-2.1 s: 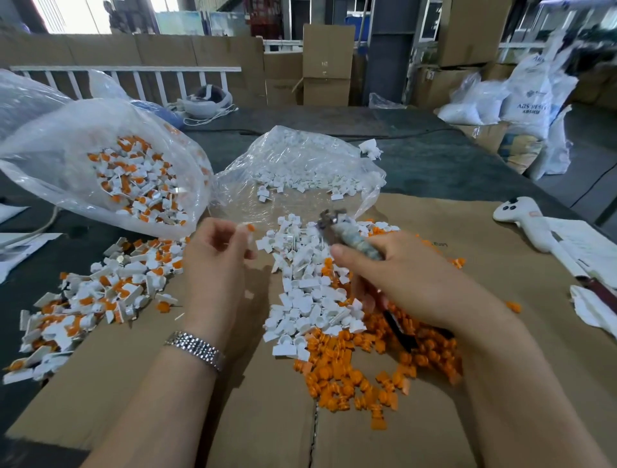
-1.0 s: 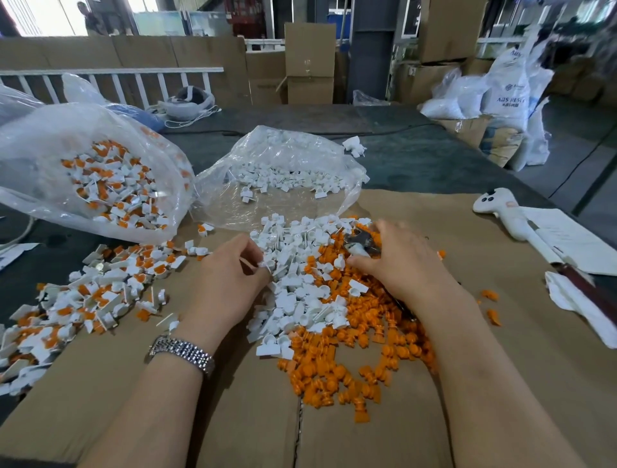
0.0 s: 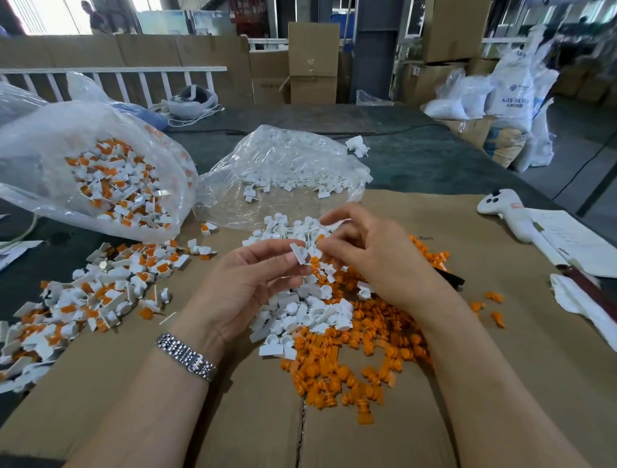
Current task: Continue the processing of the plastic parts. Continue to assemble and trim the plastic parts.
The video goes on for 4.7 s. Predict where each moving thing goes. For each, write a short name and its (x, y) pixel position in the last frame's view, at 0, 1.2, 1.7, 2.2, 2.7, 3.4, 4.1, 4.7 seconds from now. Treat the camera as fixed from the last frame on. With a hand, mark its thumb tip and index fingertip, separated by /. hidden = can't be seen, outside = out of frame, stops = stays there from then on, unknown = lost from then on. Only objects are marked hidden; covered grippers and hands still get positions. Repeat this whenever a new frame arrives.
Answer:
cutting pliers with taped neck: (395, 262) (395, 262) (395, 262) (395, 262) (385, 263) (335, 263) (323, 265) (384, 253)
small white plastic part: (299, 253) (297, 248) (296, 252) (294, 253) (281, 243) (280, 235) (278, 237) hidden
small orange plastic insert: (321, 239) (307, 248) (302, 253) (301, 254) (289, 242) (286, 233) (284, 235) hidden
left hand: (295, 262)/(305, 248) (299, 251)/(304, 247) (296, 257)/(298, 254) (298, 257)/(296, 257) (285, 241)/(283, 238) (284, 235)/(280, 235) (280, 238)/(281, 241) (268, 264)/(274, 262)
right hand: (321, 241)/(316, 228) (309, 257)/(305, 239) (301, 260)/(300, 243) (299, 262)/(300, 248) (365, 270)/(395, 268) (317, 265)/(340, 287) (296, 262)/(322, 280) (352, 249)/(384, 245)

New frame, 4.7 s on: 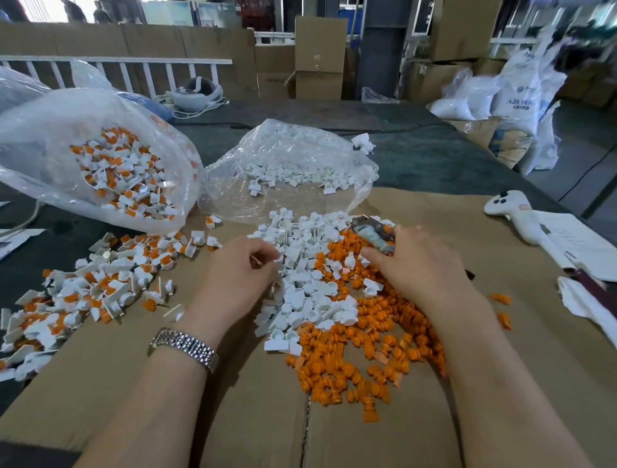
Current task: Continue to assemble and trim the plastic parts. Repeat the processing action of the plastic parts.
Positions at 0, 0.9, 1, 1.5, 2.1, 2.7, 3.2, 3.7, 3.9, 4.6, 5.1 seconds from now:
cutting pliers with taped neck: (393, 251) (400, 260) (400, 260) (400, 260) (400, 260) (400, 260) (400, 260) (389, 265) (397, 248) (341, 263) (336, 263)
small white plastic part: hidden (289, 251) (292, 251) (298, 259) (313, 259) (301, 242) (300, 243) (296, 238) (291, 234) (283, 225) (281, 227)
small orange plastic insert: hidden hidden hidden (311, 251) (321, 258) (312, 240) (307, 244) (304, 240) (299, 235) (288, 225) (287, 227)
left hand: (274, 258)/(279, 257) (287, 252)/(289, 241) (290, 254)/(292, 243) (294, 261)/(302, 247) (307, 267)/(318, 247) (301, 249)/(306, 238) (303, 248)/(302, 249) (302, 243)/(299, 243) (297, 239)/(294, 237) (288, 227)/(287, 232) (286, 230)/(284, 236)
right hand: (359, 246)/(391, 243) (349, 279)/(348, 271) (346, 276)/(344, 268) (313, 255)/(312, 248) (329, 255)/(318, 252) (315, 247)/(307, 229) (307, 251)/(302, 229) (371, 274)/(394, 268) (372, 250)/(387, 247) (320, 267)/(322, 288) (304, 260)/(329, 287)

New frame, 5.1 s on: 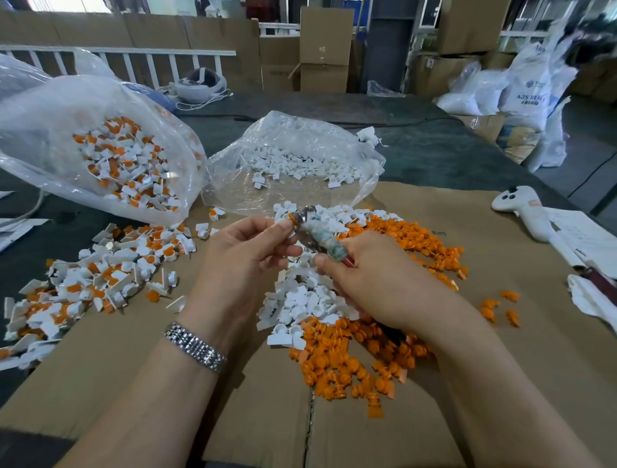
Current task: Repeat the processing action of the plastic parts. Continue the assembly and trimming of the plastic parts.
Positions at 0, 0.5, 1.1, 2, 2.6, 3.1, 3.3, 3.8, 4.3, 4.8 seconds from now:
cutting pliers with taped neck: (343, 257) (403, 223) (403, 253) (409, 257) stops
small white plastic part: hidden hidden (285, 259) (298, 231) (320, 242) (315, 246) (313, 243) (317, 249) (311, 235) (309, 239)
small orange plastic insert: hidden hidden hidden hidden (334, 231) (317, 233) (317, 233) (324, 242) (320, 232) (319, 240)
left hand: (291, 223)/(290, 228) (218, 221)/(195, 208) (291, 259)/(290, 261) (300, 232)/(298, 228) (306, 250)/(313, 234) (309, 237)/(322, 240) (304, 238)/(321, 239) (314, 254)/(323, 238) (308, 242)/(320, 229) (305, 241)/(315, 235)
right hand: (309, 253)/(334, 281) (372, 212)/(392, 241) (358, 254)/(394, 252) (335, 286)/(331, 278) (336, 232)/(333, 225) (325, 231)/(325, 230) (326, 237)/(326, 238) (325, 246)/(333, 249) (326, 245)/(319, 214) (320, 254)/(314, 233)

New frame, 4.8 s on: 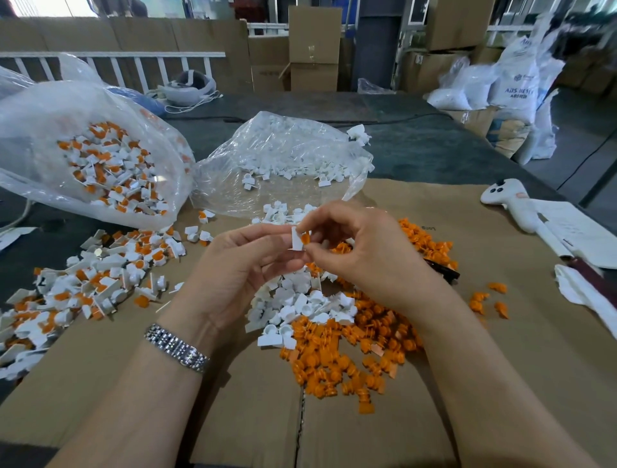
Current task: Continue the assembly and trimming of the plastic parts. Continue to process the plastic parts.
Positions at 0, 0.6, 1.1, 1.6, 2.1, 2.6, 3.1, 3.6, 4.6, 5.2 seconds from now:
cutting pliers with taped neck: (394, 253) (394, 253) (381, 257) (346, 245) (339, 253) (340, 254) (331, 256) (389, 239) (397, 247) (397, 247)
small white plastic part: (296, 238) (295, 242) (281, 229) (273, 216) (274, 215) (281, 219) (276, 219) (262, 226) hidden hidden
small orange plastic insert: (306, 238) (302, 243) (288, 228) (280, 215) (280, 214) (287, 218) (281, 218) (270, 227) hidden hidden
small white plastic part: hidden hidden hidden hidden hidden hidden hidden hidden (279, 273) (285, 250)
left hand: (292, 241)/(302, 234) (300, 247)/(296, 247) (287, 231)/(282, 228) (276, 219)/(273, 217) (276, 218)/(271, 219) (285, 225)/(279, 227) (278, 222)/(278, 226) (257, 221)/(258, 226) (285, 276)/(280, 267) (301, 251)/(288, 249)
right hand: (307, 252)/(300, 232) (301, 255)/(299, 234) (363, 267)/(388, 261) (323, 250)/(331, 274) (311, 256)/(325, 282) (307, 251)/(330, 280) (301, 252)/(325, 282) (361, 237)/(386, 234) (332, 261)/(341, 263) (321, 241)/(316, 233)

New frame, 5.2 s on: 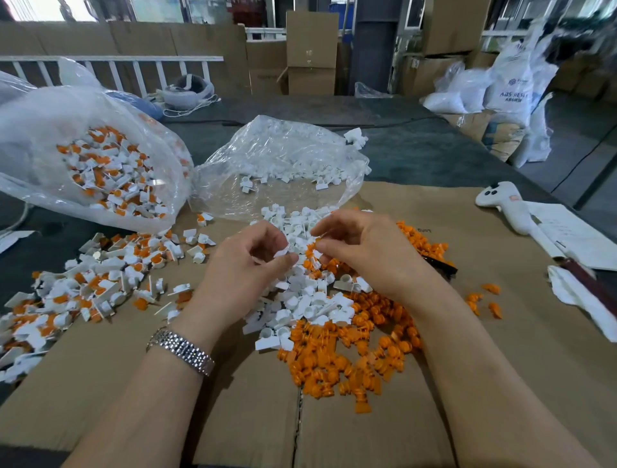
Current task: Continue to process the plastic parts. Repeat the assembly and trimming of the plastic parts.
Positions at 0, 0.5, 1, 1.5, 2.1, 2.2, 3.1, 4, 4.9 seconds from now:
cutting pliers with taped neck: (390, 249) (390, 249) (390, 249) (390, 249) (390, 249) (390, 249) (370, 226) (327, 260) (340, 241)
small white plastic part: (282, 253) (298, 260) (297, 260) (295, 236) (293, 240) (291, 239) (275, 224) (272, 228) hidden
small orange plastic insert: (314, 244) (304, 253) (304, 255) (304, 235) (300, 240) (298, 239) (283, 223) (277, 226) hidden
left hand: (298, 253)/(285, 251) (310, 267)/(299, 249) (300, 265)/(307, 215) (302, 247)/(299, 241) (296, 245)/(292, 245) (296, 245)/(291, 242) (284, 228)/(278, 229) (276, 232)/(273, 236) (253, 229)/(252, 221)
right hand: (318, 243)/(313, 235) (310, 250)/(306, 246) (305, 252)/(301, 247) (305, 242)/(303, 225) (307, 248)/(301, 229) (330, 231)/(329, 213) (357, 238)/(344, 236) (299, 257)/(322, 283) (314, 233)/(329, 262)

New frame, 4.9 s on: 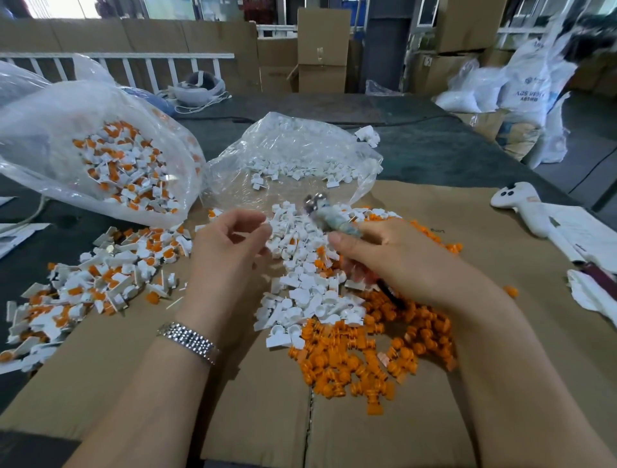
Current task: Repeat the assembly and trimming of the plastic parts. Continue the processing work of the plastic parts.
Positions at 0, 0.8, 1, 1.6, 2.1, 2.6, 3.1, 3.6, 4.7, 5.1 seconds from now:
cutting pliers with taped neck: (357, 239) (405, 245) (405, 249) (410, 247) stops
small white plastic part: hidden hidden (261, 234) (270, 232) (286, 231) (305, 234) (311, 241) (312, 237) (301, 225) (305, 221)
small orange plastic insert: hidden hidden hidden hidden hidden (336, 233) (330, 223) (318, 228) (309, 219) (314, 226)
left hand: (265, 226)/(265, 217) (272, 237)/(277, 246) (258, 238)/(256, 250) (266, 235)/(266, 237) (284, 239)/(286, 237) (302, 255)/(310, 237) (310, 253)/(318, 231) (311, 247)/(317, 227) (306, 226)/(298, 216) (303, 226)/(307, 219)
right hand: (329, 231)/(342, 261) (364, 246)/(392, 233) (363, 251)/(393, 236) (365, 267)/(367, 258) (367, 252)/(355, 250) (337, 235)/(326, 217) (332, 227)/(330, 211) (324, 231)/(326, 222) (313, 223)/(315, 225) (309, 230)/(314, 239)

